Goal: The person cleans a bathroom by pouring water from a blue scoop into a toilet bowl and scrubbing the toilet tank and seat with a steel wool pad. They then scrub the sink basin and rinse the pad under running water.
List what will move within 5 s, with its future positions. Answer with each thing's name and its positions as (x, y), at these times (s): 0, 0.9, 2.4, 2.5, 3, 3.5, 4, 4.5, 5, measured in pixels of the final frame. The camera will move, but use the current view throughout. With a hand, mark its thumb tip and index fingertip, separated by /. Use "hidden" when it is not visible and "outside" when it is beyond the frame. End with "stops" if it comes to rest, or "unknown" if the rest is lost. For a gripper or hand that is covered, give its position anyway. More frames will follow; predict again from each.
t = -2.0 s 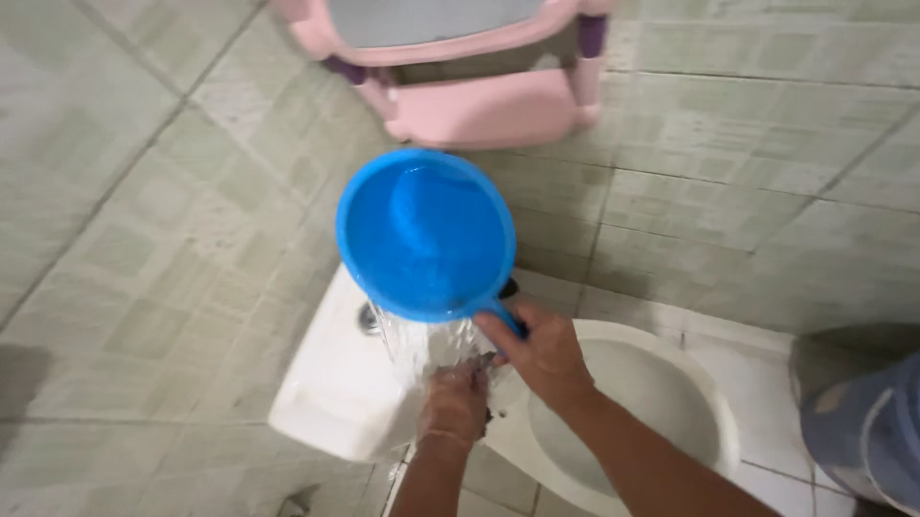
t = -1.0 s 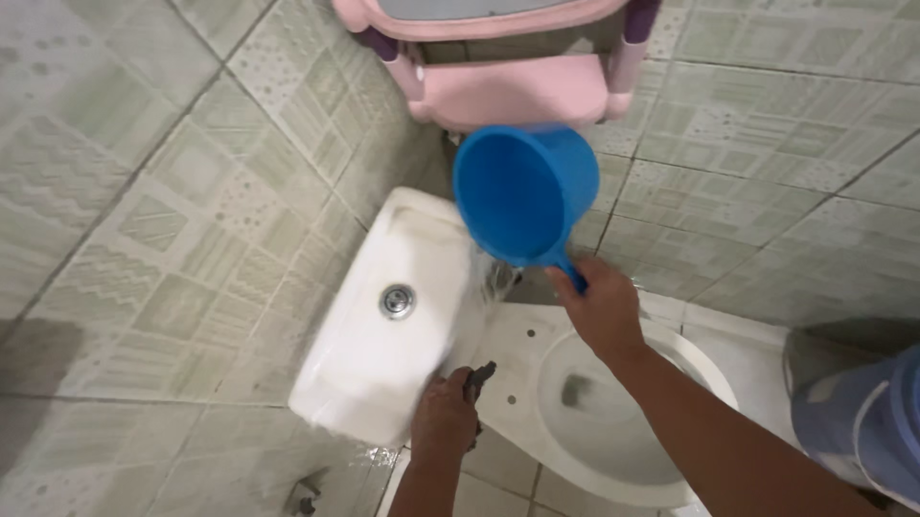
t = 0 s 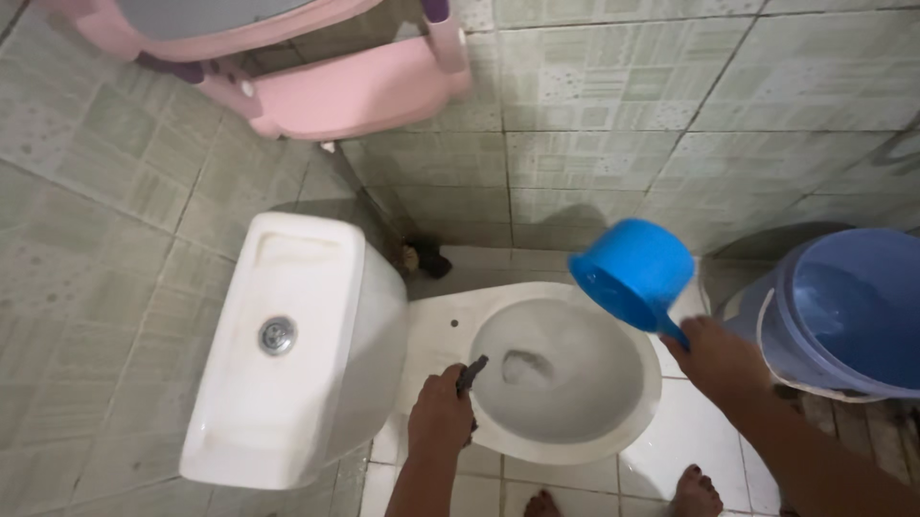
blue plastic water scoop: (632, 274) (692, 313) (836, 312) (846, 318) (746, 331) (628, 321) (485, 350) (606, 273) (653, 381)
dark steel wool pad: (469, 378) (502, 404) (679, 466) (678, 472) (673, 464) (593, 458) (507, 451) (515, 469) (525, 465)
left hand: (463, 391)/(460, 371) (493, 425)/(486, 402) (679, 466)/(669, 449) (681, 469)/(671, 452) (667, 468)/(653, 452) (567, 421)/(562, 406) (499, 451)/(492, 441) (502, 470)/(496, 458) (515, 473)/(508, 462)
right hand: (664, 337)/(686, 340) (679, 373)/(697, 387) (904, 363)/(911, 392) outside (805, 376)/(781, 414) (585, 397)/(599, 389) (503, 395)/(528, 384) (621, 315)/(654, 303) (680, 430)/(705, 427)

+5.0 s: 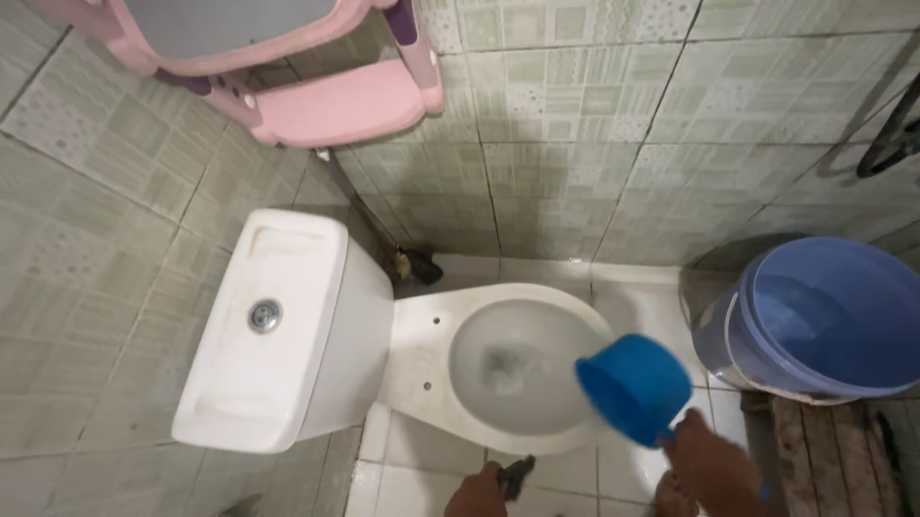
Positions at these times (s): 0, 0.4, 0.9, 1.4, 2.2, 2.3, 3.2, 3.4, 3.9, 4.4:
blue plastic water scoop: (634, 389) (516, 359) (722, 313) (868, 339) (851, 305) (851, 305) hidden hidden hidden hidden
dark steel wool pad: (513, 477) (498, 481) (499, 451) (539, 400) (517, 333) (491, 329) (307, 419) (319, 408) (378, 257) (327, 410)
left hand: (503, 485)/(496, 474) (499, 501)/(485, 483) (489, 470)/(484, 448) (521, 412)/(516, 401) (515, 366)/(500, 327) (495, 363)/(475, 324) (390, 455)/(365, 436) (393, 445)/(349, 438) (396, 428)/(380, 409) (396, 441)/(384, 430)
right hand: (664, 439)/(689, 435) (544, 408)/(568, 404) (734, 345)/(751, 375) (885, 338)/(868, 353) (516, 319)/(520, 306) (492, 316)/(494, 300) (357, 441)/(310, 429) (369, 414)/(335, 427) (410, 286)/(381, 273) (380, 415)/(331, 424)

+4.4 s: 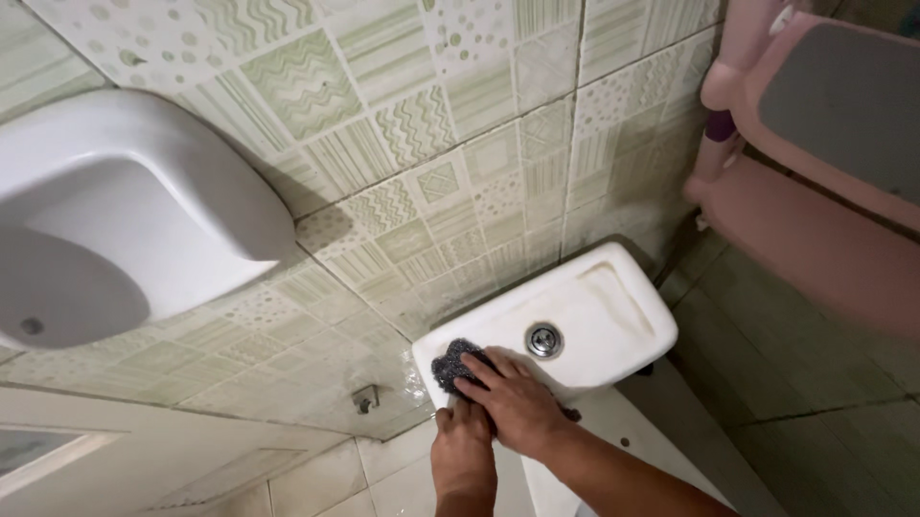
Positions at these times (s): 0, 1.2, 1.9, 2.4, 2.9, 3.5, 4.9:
dark steel wool pad: (461, 368) (587, 286) (465, 326) (492, 342) (555, 296) (556, 271) (533, 311)
left hand: (480, 434)/(478, 417) (470, 426)/(468, 399) (468, 423)/(466, 382) (481, 342)/(461, 316) (494, 328)/(468, 303) stops
right hand: (492, 411)/(456, 381) (593, 321)/(587, 297) (467, 370)/(460, 332) (515, 382)/(491, 363) (563, 334)/(555, 306) (560, 305)/(553, 278) (549, 342)/(535, 315)

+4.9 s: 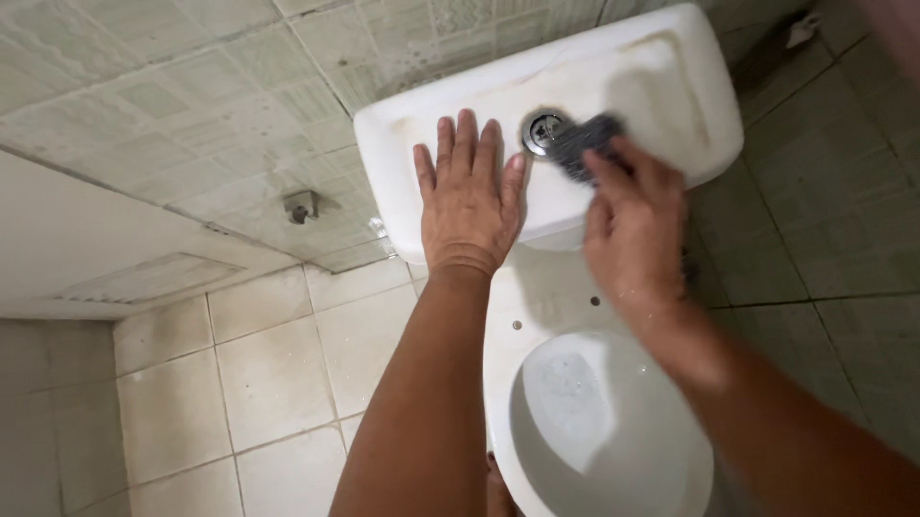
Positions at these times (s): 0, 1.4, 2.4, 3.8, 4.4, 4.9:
dark steel wool pad: (585, 146) (515, 270) (586, 250) (588, 442) (513, 346) (670, 261)
left hand: (517, 161)/(488, 126) (519, 96)/(486, 74) (516, 112)/(501, 94) (529, 86)/(515, 73) (530, 93)/(516, 74) (536, 97)/(523, 76)
right hand: (598, 197)/(587, 154) (536, 295)/(518, 273) (602, 290)/(589, 268) (568, 465)/(569, 450) (542, 384)/(510, 362) (659, 312)/(654, 267)

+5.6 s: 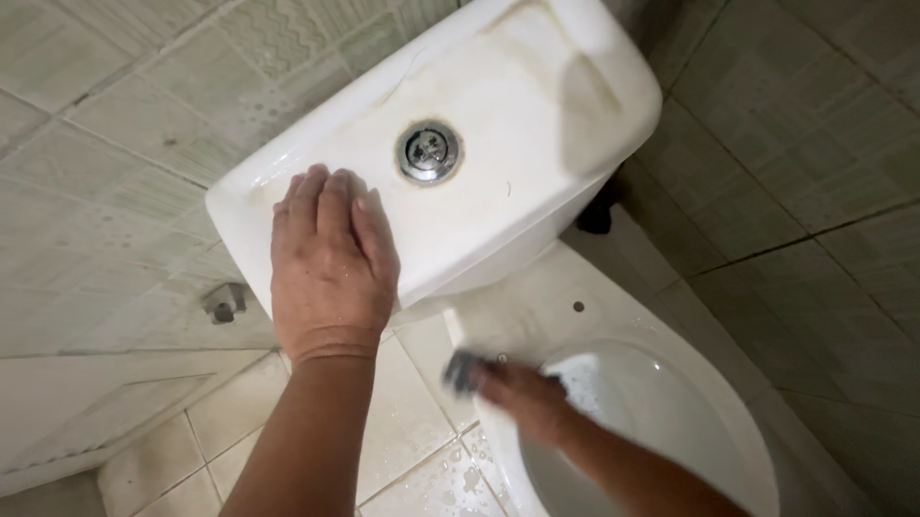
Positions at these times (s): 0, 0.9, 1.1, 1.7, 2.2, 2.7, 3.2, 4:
dark steel wool pad: (469, 373) (628, 348) (687, 403) outside (694, 402) (519, 301) (508, 250) (482, 250)
left hand: (360, 202)/(345, 178) (370, 197)/(356, 175) (371, 197)/(356, 178) (360, 196)/(349, 182) (359, 199)/(348, 188) (452, 266)/(447, 217) (506, 363)/(469, 308) (486, 358)/(460, 303)
right hand: (487, 388)/(483, 361) (613, 292)/(617, 291) (693, 350)/(685, 356) (750, 481)/(754, 499) (695, 339)/(703, 367) (542, 344)/(525, 317) (528, 300)/(502, 270) (523, 287)/(491, 269)

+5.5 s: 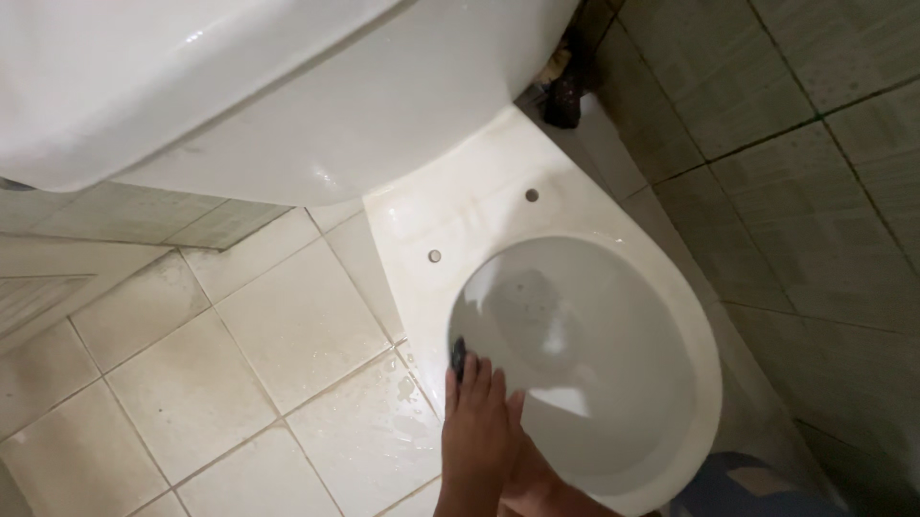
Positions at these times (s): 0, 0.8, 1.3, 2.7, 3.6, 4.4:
dark steel wool pad: (459, 358) (394, 262) (398, 245) (469, 205) (511, 233) (624, 456)
left hand: (522, 394)/(500, 372) (438, 283)/(422, 252) (437, 253)/(419, 234) (468, 251)/(436, 210) (473, 273)/(475, 231) (593, 467)/(602, 442)
right hand: (490, 436)/(473, 414) (428, 299)/(414, 262) (461, 288)/(440, 249) (489, 249)/(464, 215) (524, 258)/(502, 242) (646, 493)/(616, 449)

